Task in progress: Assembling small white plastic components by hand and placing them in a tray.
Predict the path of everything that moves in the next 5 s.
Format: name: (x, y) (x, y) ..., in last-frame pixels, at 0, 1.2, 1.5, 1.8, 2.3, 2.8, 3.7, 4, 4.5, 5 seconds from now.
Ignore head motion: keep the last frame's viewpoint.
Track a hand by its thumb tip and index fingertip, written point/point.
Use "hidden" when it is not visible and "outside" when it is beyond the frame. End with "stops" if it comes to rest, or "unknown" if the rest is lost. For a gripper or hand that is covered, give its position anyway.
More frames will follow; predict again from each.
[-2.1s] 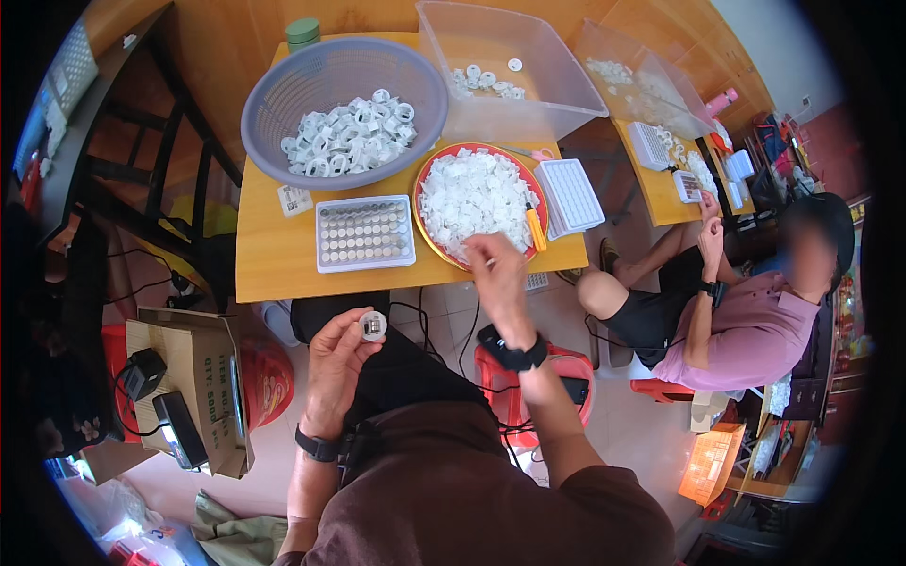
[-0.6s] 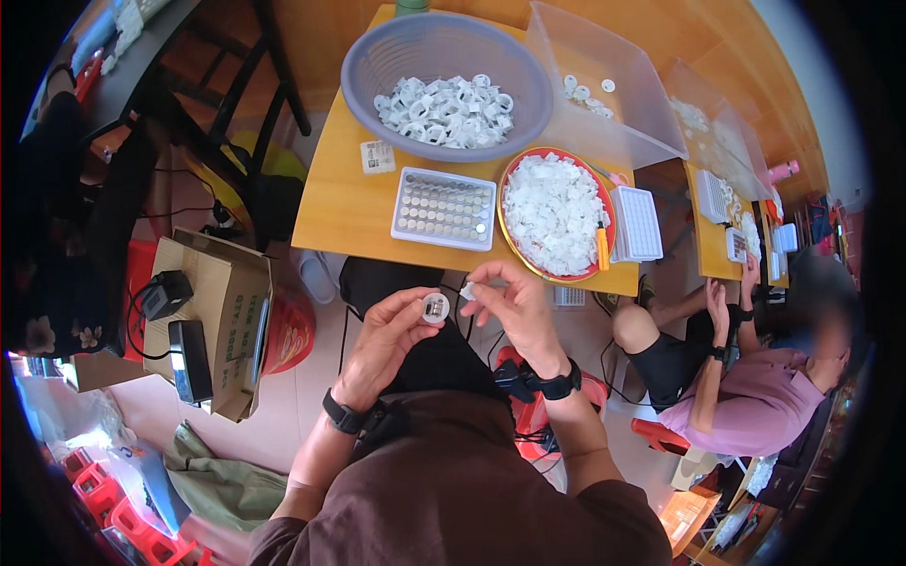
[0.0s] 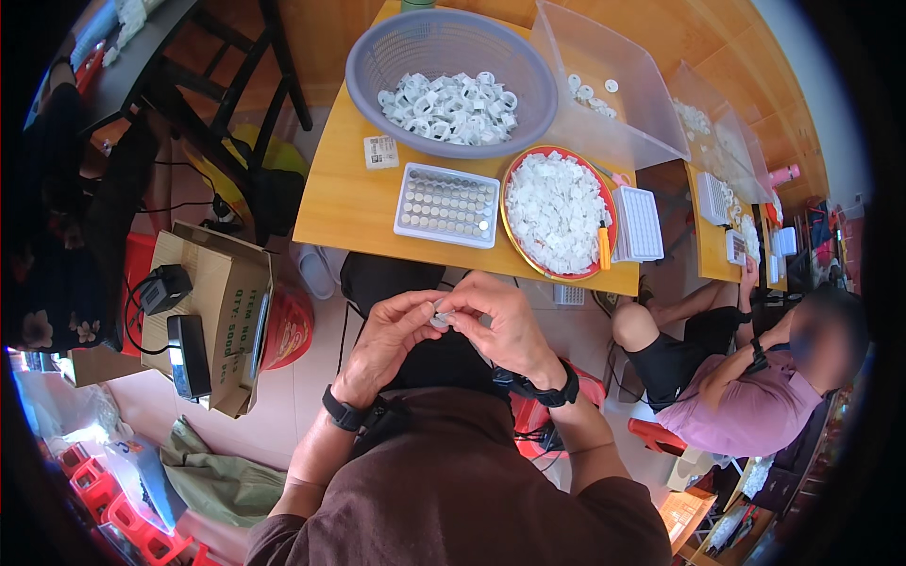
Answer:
round white plastic housing: (442, 316) (439, 303) (442, 300) (447, 301) (445, 305) (444, 298) (454, 300) (443, 293) (422, 289) (492, 222)
small white plastic cover: (443, 311) hidden hidden (447, 301) (445, 305) (444, 298) (454, 300) (443, 293) (422, 289) hidden
left hand: (426, 306)/(442, 295) (429, 295)/(447, 283) (434, 298)/(447, 286) (438, 301)/(449, 287) (444, 304)/(450, 294) (438, 296)/(441, 281) (438, 312)/(449, 282) (433, 302)/(442, 279) (411, 293)/(420, 278) (414, 269)/(412, 240)
right hand: (453, 312)/(448, 304) (451, 315)/(443, 300) (450, 319)/(442, 304) (456, 308)/(458, 294) (450, 304)/(458, 302) (450, 301)/(452, 287) (455, 302)/(455, 290) (451, 298)/(454, 286) (430, 296)/(433, 285) (503, 226)/(507, 217)

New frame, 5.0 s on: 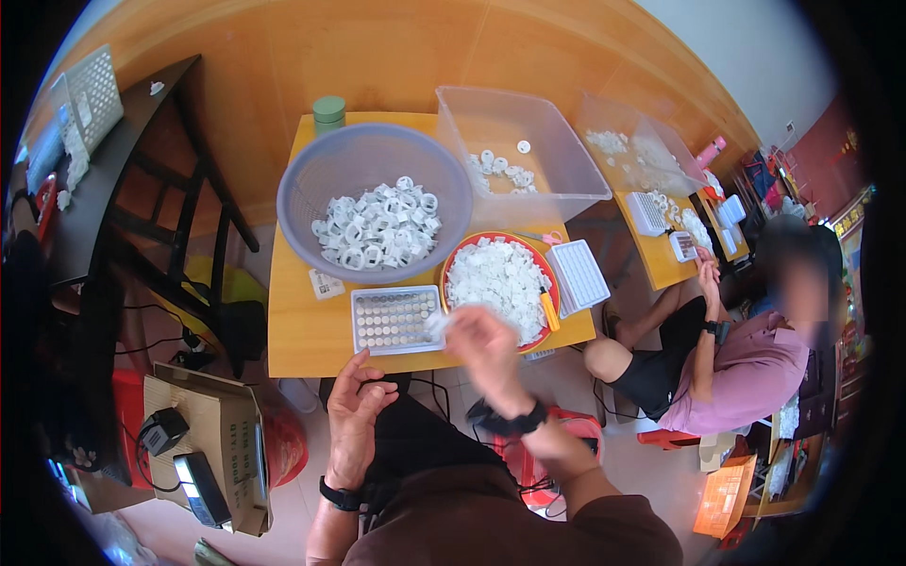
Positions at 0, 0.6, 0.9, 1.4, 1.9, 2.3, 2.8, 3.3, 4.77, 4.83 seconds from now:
round white plastic housing: hidden hidden hidden hidden hidden (385, 395) (393, 413) (394, 411) stops
left hand: (381, 386)/(372, 360) (373, 399)/(379, 388) (375, 398)/(381, 387) (373, 402)/(381, 391) (376, 411)/(384, 400) (362, 404)/(375, 380) (377, 408)/(394, 396) stops
right hand: (448, 329)/(450, 318) (446, 324)/(446, 317) (437, 332)/(440, 327) (422, 240)/(424, 237) (399, 231)/(396, 229) (391, 383)/(386, 378) (439, 336)/(440, 326) (438, 329)/(441, 325) (443, 344)/(443, 335) (440, 343)/(441, 334)

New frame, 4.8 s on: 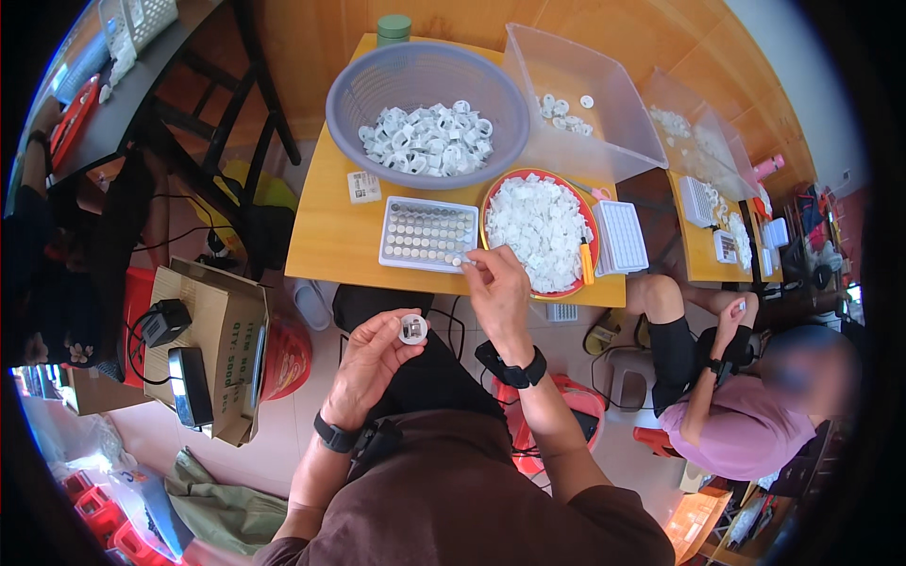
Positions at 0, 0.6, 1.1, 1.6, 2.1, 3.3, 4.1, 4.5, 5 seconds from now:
round white plastic housing: (413, 330) (407, 327) (407, 330) (407, 328) (409, 327) (420, 320) (520, 285) (513, 289) (503, 293)
silver button cell battery: (456, 260) (456, 260) (447, 258) (411, 323) hidden hidden hidden hidden hidden
left hand: (392, 319)/(413, 311) (388, 318)/(409, 310) (388, 321)/(409, 312) (389, 318)/(409, 309) (395, 322)/(410, 310) (407, 314)/(419, 305) outside outside outside
right hand: (469, 269)/(472, 260) (460, 265)/(465, 262) (449, 261)/(460, 260) (424, 321)/(425, 312) (423, 330)/(422, 323) (425, 315)/(431, 310) (531, 289)/(538, 276) (521, 292)/(527, 285) (508, 298)/(513, 288)

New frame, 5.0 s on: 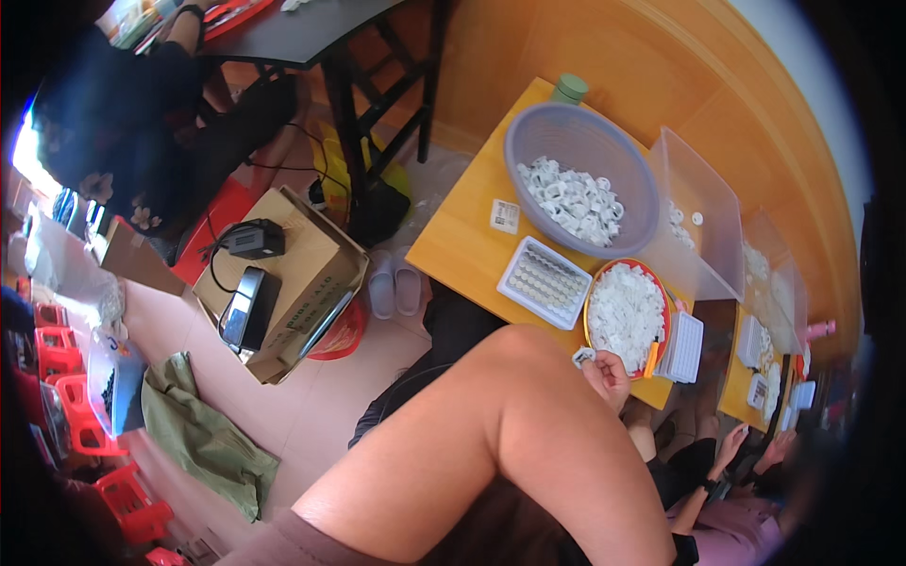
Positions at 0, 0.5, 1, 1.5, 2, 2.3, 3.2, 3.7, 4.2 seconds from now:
round white plastic housing: (583, 357) (577, 359) (572, 358) (568, 356) (563, 355) (561, 357) (561, 363) (559, 367) (513, 371)
left hand: outside outside outside outside outside outside outside (534, 549)/outside (493, 355)/(510, 347)
right hand: (586, 362)/(592, 356) (581, 363)/(587, 357) (574, 363)/(581, 356) (573, 362)/(580, 356) (566, 360)/(573, 353) (565, 364)/(572, 355) (563, 367)/(570, 361) (563, 371)/(569, 364) (519, 373)/(520, 366)

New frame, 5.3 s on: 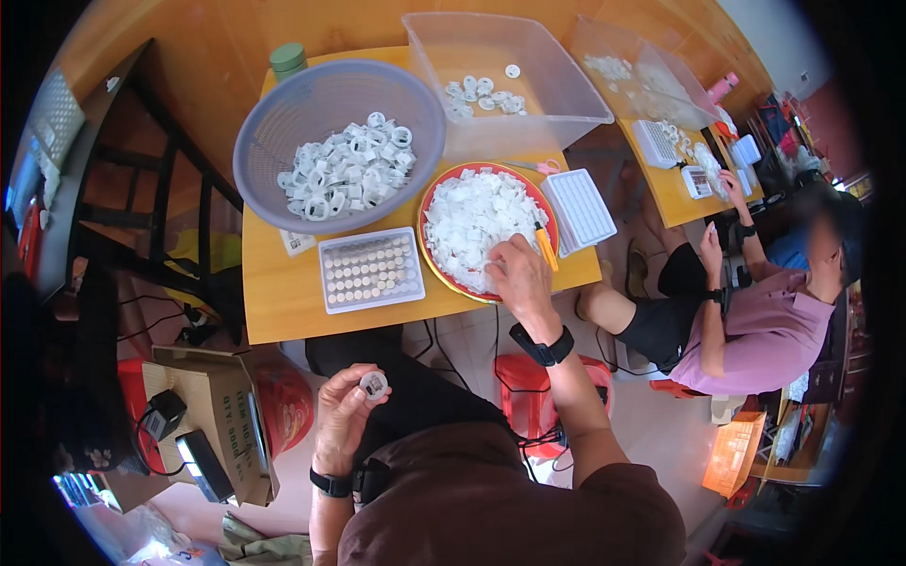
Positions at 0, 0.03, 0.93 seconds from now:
round white plastic housing: (374, 383) (373, 384) (412, 372)
left hand: (359, 391)/(367, 368) (358, 392)/(366, 368) (386, 362)/(423, 354)
right hand: (495, 266)/(497, 256) (494, 266)/(496, 256) (443, 343)/(438, 334)

